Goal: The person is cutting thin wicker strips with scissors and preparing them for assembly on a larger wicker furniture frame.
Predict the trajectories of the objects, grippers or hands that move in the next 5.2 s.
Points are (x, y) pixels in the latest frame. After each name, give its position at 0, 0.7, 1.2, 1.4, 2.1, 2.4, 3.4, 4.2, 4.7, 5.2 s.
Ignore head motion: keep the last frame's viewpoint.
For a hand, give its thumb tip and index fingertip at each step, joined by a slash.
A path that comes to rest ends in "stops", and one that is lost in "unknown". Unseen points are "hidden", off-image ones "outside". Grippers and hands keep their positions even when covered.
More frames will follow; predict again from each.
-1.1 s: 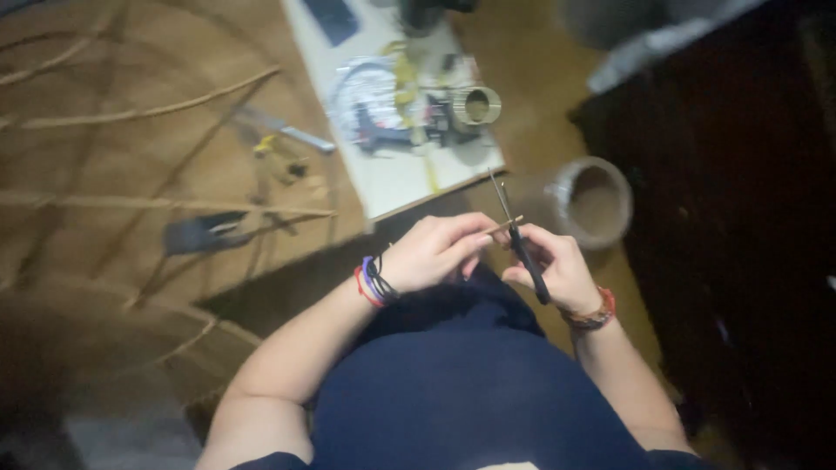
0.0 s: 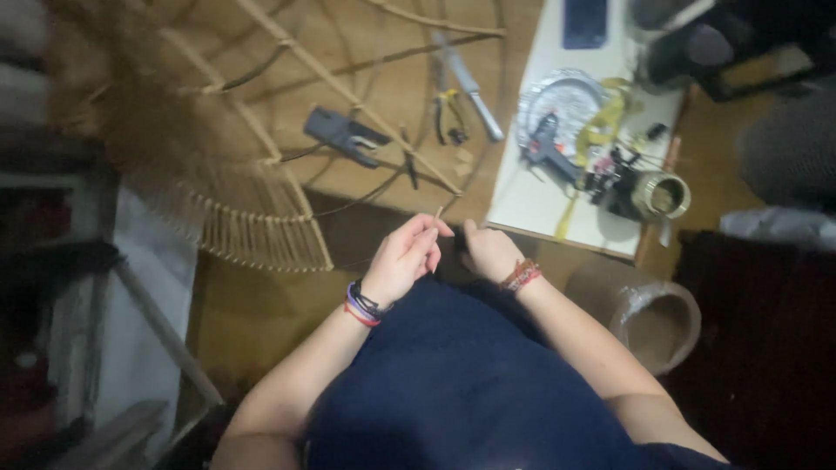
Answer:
yellow and black pliers: (447, 102) (447, 102) (447, 102) (444, 90) (435, 188) (371, 201) (267, 242) (288, 255) (308, 261) (318, 266)
thin tan wicker strip: (436, 218) (362, 219) (373, 205) (367, 205) (392, 187) (337, 203) (150, 253) (191, 262) (201, 265) (214, 270)
left hand: (431, 230)/(448, 232) (361, 232)/(377, 234) (368, 216)/(385, 220) (363, 217)/(378, 219) (389, 195)/(410, 196) (337, 214)/(362, 213) (139, 262)/(174, 270) (201, 267)/(223, 284) (215, 281)/(232, 300) (229, 292)/(238, 309)
right hand: (464, 258)/(471, 238) (407, 230)/(422, 181) (469, 121)/(472, 108) (462, 95)/(471, 95) (477, 195)/(505, 228) (404, 224)/(419, 225) (341, 259)/(301, 214) (345, 260)/(325, 239) (360, 263)/(341, 245) (365, 263)/(348, 247)

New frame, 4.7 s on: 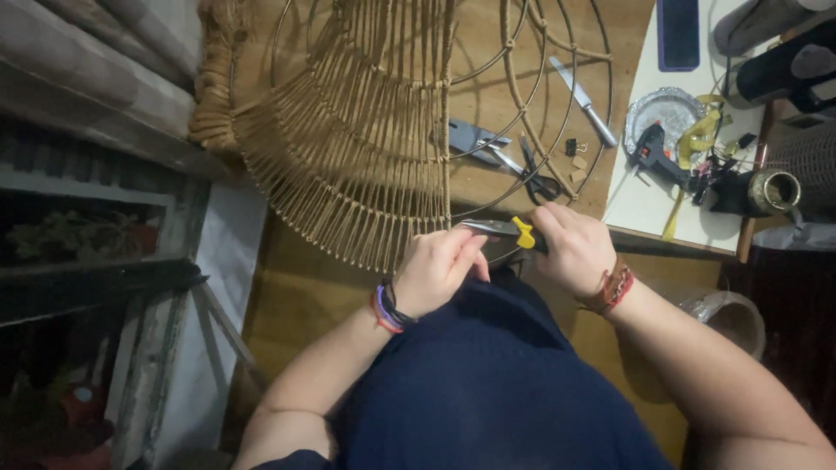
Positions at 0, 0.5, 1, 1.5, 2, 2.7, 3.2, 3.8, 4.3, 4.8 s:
yellow and black pliers: (521, 234) (539, 236) (555, 224) (609, 190) (559, 124) (552, 96) stops
thin tan wicker strip: (462, 227) (480, 230) (513, 213) (598, 153) (581, 137) (409, 76) outside outside outside (464, 64)
left hand: (486, 238)/(485, 262) (505, 246)/(498, 268) (526, 224)/(529, 227) (602, 159)/(613, 167) (571, 160)/(596, 156) (440, 14)/outside outside outside outside (433, 100)/(448, 55)
right hand: (543, 243)/(531, 225) (556, 240)/(549, 223) (555, 248)/(559, 210) (620, 213)/(600, 175) (561, 142)/(576, 133) (593, 128)/(600, 109) (506, 68)/(506, 68) (459, 22)/(459, 12) (461, 11)/(459, 18) (475, 104)/(484, 115)

